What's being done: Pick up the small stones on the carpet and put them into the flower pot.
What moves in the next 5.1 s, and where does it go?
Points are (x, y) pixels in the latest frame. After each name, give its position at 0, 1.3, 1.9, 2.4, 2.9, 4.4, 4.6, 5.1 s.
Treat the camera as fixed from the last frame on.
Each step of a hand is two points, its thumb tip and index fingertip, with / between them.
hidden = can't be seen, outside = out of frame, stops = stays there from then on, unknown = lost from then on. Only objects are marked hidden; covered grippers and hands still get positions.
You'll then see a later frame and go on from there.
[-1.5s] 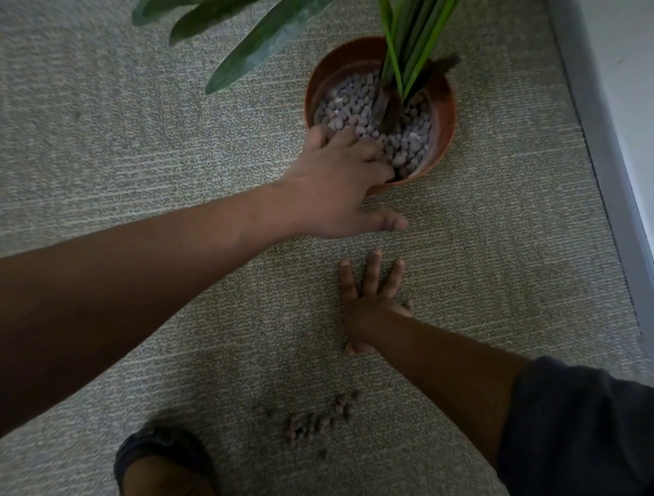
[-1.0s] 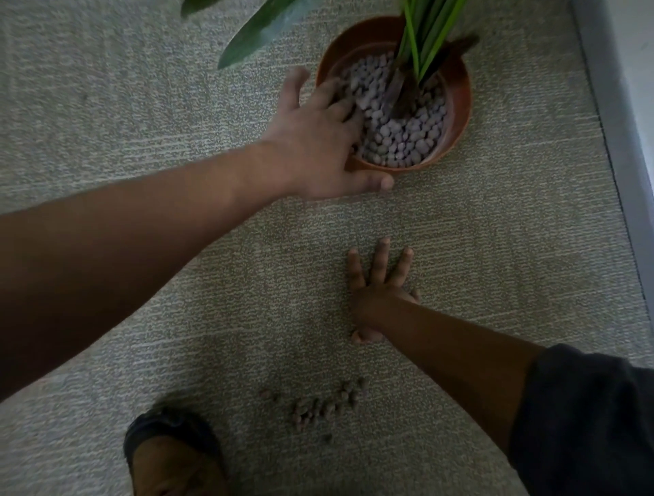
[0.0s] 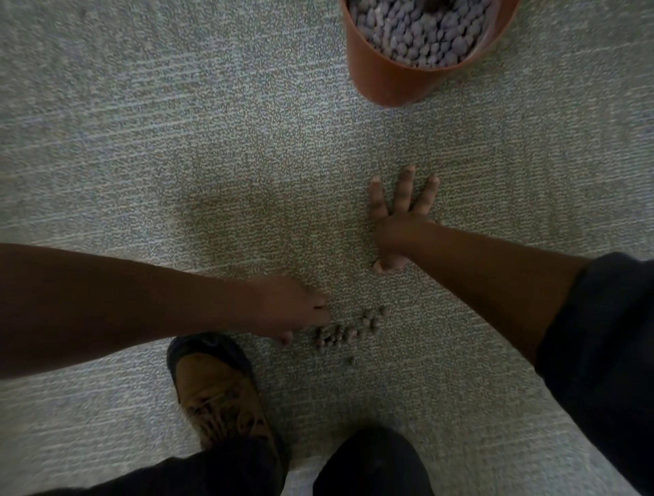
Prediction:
first bunch of small stones: (318, 333) (319, 341) (411, 12) hidden hidden hidden hidden hidden
second bunch of small stones: (373, 316) (373, 316) (373, 316) (373, 316) (372, 315) (412, 25) (393, 17) hidden
left hand: (289, 335)/(320, 315) (315, 343)/(316, 342) (428, 36)/(421, 28) (385, 103)/(373, 102) (353, 322)/(383, 308) (424, 26)/(431, 5) (386, 35)/outside (347, 326)/(386, 315)

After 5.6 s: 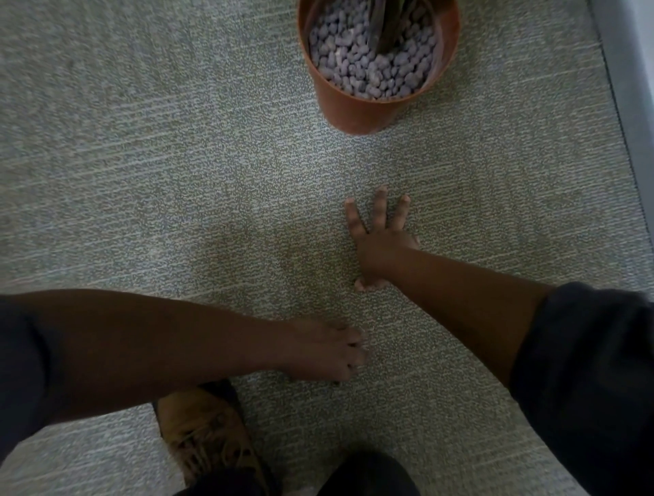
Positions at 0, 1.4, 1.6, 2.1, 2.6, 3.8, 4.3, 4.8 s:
third bunch of small stones: (347, 366) (316, 223) (330, 160) (330, 55) hidden hidden hidden hidden
fourth bunch of small stones: hidden (316, 374) (316, 374) (316, 374) (316, 374) (321, 376) (326, 283) (335, 128)
left hand: (338, 366)/(345, 367) (332, 207)/(343, 221) (345, 130)/(370, 145) (313, 28)/(356, 44) (332, 148)/(346, 159) (306, 379)/(311, 380) (322, 283)/(327, 274) (342, 104)/(367, 111)

